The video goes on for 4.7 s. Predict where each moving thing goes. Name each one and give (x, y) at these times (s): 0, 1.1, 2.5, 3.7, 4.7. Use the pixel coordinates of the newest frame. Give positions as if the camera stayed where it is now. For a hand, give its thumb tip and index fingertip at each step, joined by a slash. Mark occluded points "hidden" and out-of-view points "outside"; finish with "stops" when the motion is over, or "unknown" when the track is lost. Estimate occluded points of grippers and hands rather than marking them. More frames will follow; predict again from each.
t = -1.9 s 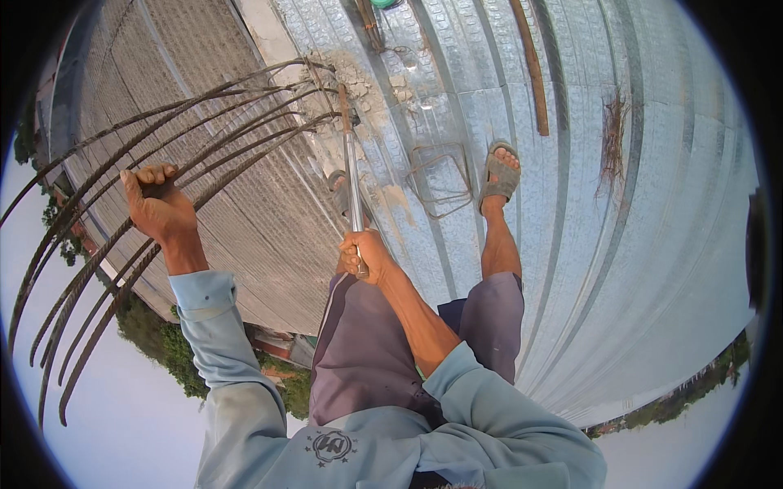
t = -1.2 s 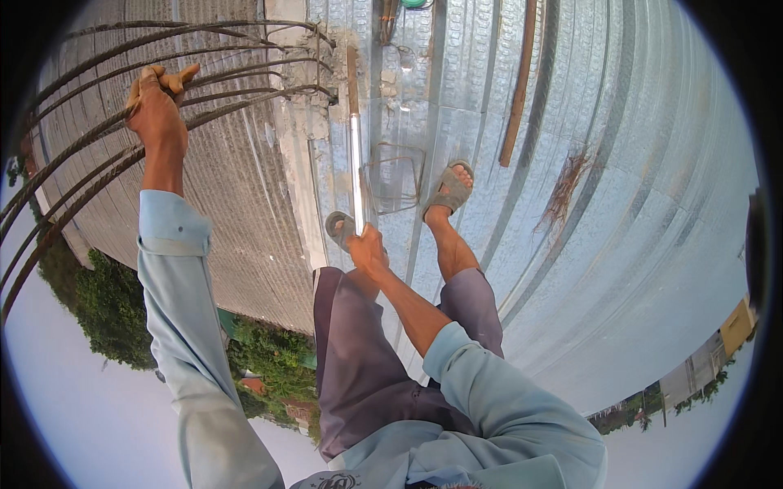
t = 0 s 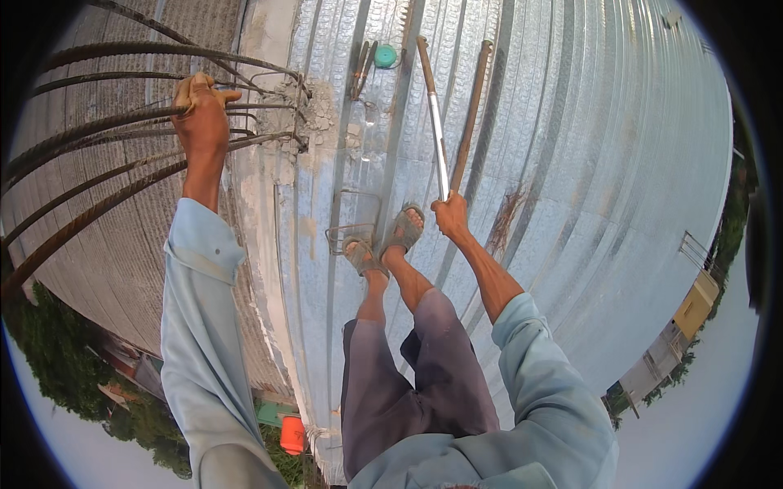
silver pipe rebar bender with rusty end: (436, 116) (469, 53) (479, 58) stops
short bent piece of tie wire: hidden hidden hidden (320, 106) (362, 100)
left hand: (198, 77)/(214, 84) (208, 151)/(194, 155) (357, 116)/(356, 119) (306, 102)/(312, 91) (351, 108)/(353, 111)
right hand: (436, 204)/(441, 207) (460, 113)/(469, 116) outside (338, 101)/(343, 111) (372, 102)/(374, 101)

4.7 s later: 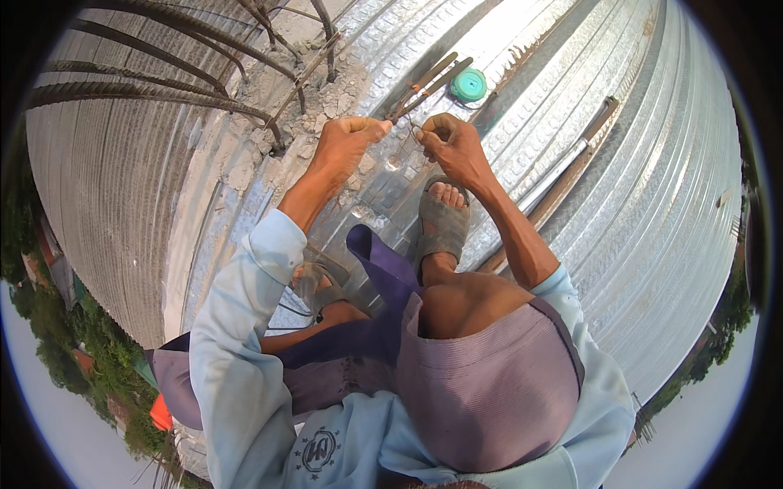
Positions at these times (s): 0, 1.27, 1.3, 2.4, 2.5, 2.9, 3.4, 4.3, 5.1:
short bent piece of tie wire: (409, 125) (403, 107) (400, 108) hidden hidden hidden hidden hidden hidden
thin strand of tie wire: hidden hidden hidden hidden hidden (538, 348) (597, 348) (451, 176) (445, 193)
left hand: (387, 126)/(384, 134) (385, 112)/(388, 117) (385, 114)/(387, 117) (434, 113)/(440, 129) (431, 118)/(440, 132) (411, 89)/(423, 100) (398, 86)/(410, 95) (457, 131)/(462, 140) (415, 95)/(425, 116)
right hand: (421, 136)/(424, 137) (423, 103)/(412, 110) (422, 105)/(411, 113) (566, 340)/(560, 341) (533, 340)/(535, 340) (560, 343)/(559, 339) (612, 342)/(612, 339) (452, 206)/(461, 204) (541, 208)/(498, 136)

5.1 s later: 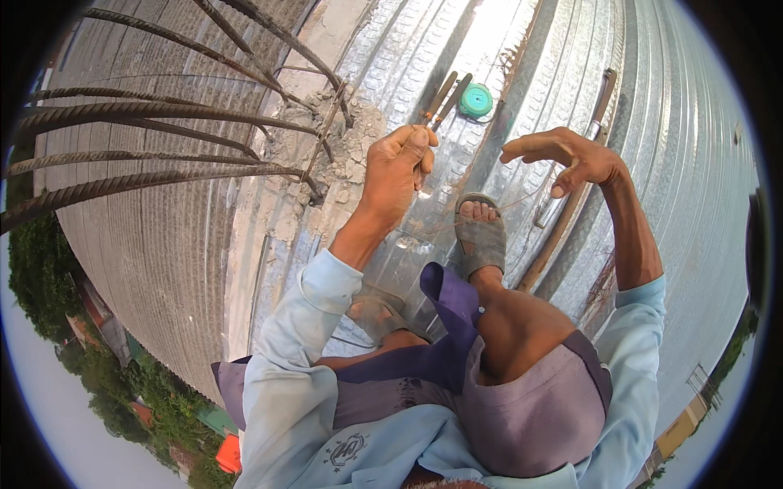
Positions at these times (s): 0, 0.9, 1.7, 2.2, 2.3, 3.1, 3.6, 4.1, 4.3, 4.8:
thin strand of tie wire: (471, 214) (402, 133) (391, 149) (385, 147) (372, 164) (333, 147) (326, 143) stops
left hand: (422, 131)/(437, 148) (389, 116)/(403, 114) (382, 136)/(394, 134) (364, 142)/(375, 144) (353, 151)/(362, 153) (318, 152)/(320, 147) (321, 151)/(319, 149) (315, 162)/(320, 161) (318, 159)/(324, 156) (332, 160)/(338, 156)
right hand: (560, 206)/(508, 147) (405, 144)/(395, 144) (395, 158)/(390, 166) (399, 150)/(395, 144) (389, 174)/(385, 168) (342, 138)/(345, 133) (333, 148)/(339, 139) (328, 142)/(327, 145) stops

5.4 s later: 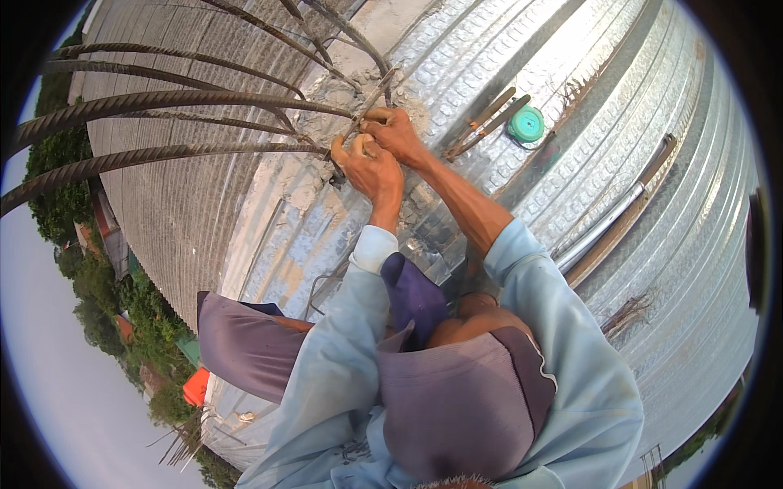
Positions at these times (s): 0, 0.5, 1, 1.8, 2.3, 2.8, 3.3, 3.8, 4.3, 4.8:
left hand: (370, 138)/(366, 137) (372, 141)/(372, 139) (371, 130)/(375, 132) (374, 132)/(366, 122) (351, 145)/(347, 126) (355, 129)/(348, 122) (346, 129)/(346, 134) (354, 126)/(356, 136) (352, 137)/(355, 130) (356, 141)/(355, 135)

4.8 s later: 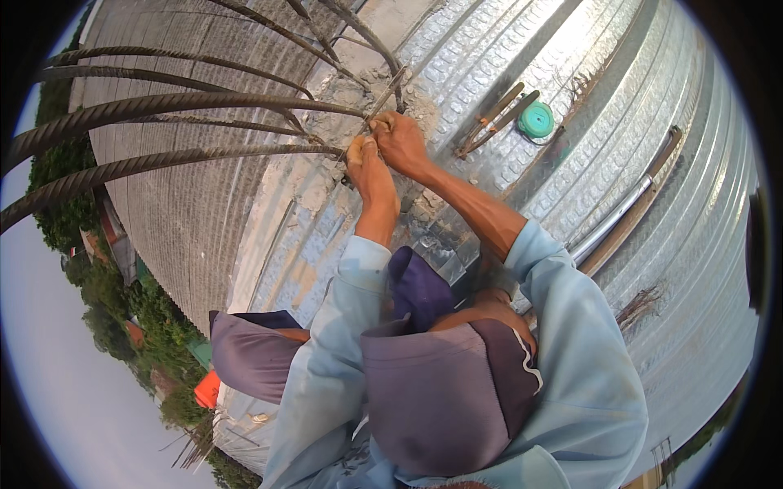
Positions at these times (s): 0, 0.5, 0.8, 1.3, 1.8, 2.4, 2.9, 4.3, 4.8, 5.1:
rusty steel pincers: (493, 122) (493, 122) (493, 122) (493, 122) (494, 120) (511, 91) (471, 162) (425, 133) (429, 115) (428, 158)
left hand: (367, 141)/(365, 134) (362, 133)/(372, 130) (387, 125)/(397, 133) (369, 136)/(383, 130) (372, 125)/(381, 116) (377, 121)/(379, 117) (384, 132)/(378, 120) (390, 136)/(385, 124) (389, 130)/(395, 127) (394, 114)/(409, 115)
right hand: (374, 121)/(376, 126) (382, 132)/(381, 125) (369, 146)/(373, 139) (409, 161)/(409, 151) (496, 128)/(485, 119) (491, 75)/(481, 93) (462, 182)/(464, 163) (440, 143)/(427, 114) (441, 118)/(449, 111) (417, 154)/(422, 169)

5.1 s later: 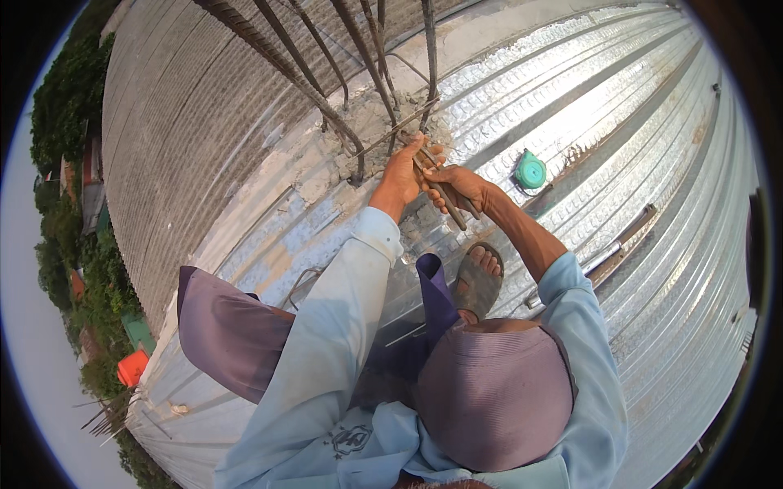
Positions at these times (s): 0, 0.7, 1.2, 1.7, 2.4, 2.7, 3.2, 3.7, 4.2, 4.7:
rusty steel pincers: (436, 177) (438, 172) (435, 173) (435, 179) (430, 188) (430, 181) (423, 191) (436, 204) (431, 188) (431, 188)
left hand: (416, 134)/(427, 140) (416, 128)/(423, 134) (418, 128)/(424, 146) (410, 124)/(416, 144) (414, 135)/(419, 147) (418, 133)/(423, 146) (419, 149)/(408, 157) (431, 177)/(428, 176) (375, 200)/(371, 193) (306, 180)/(307, 171)
right hand: (426, 172)/(426, 187) (422, 183)/(425, 185) (436, 199)/(443, 206) (448, 199)/(459, 179) (429, 206)/(431, 205) (425, 203)/(431, 203) (441, 198)/(424, 214) (441, 230)/(437, 240) (469, 289)/(471, 296) (558, 277)/(559, 283)

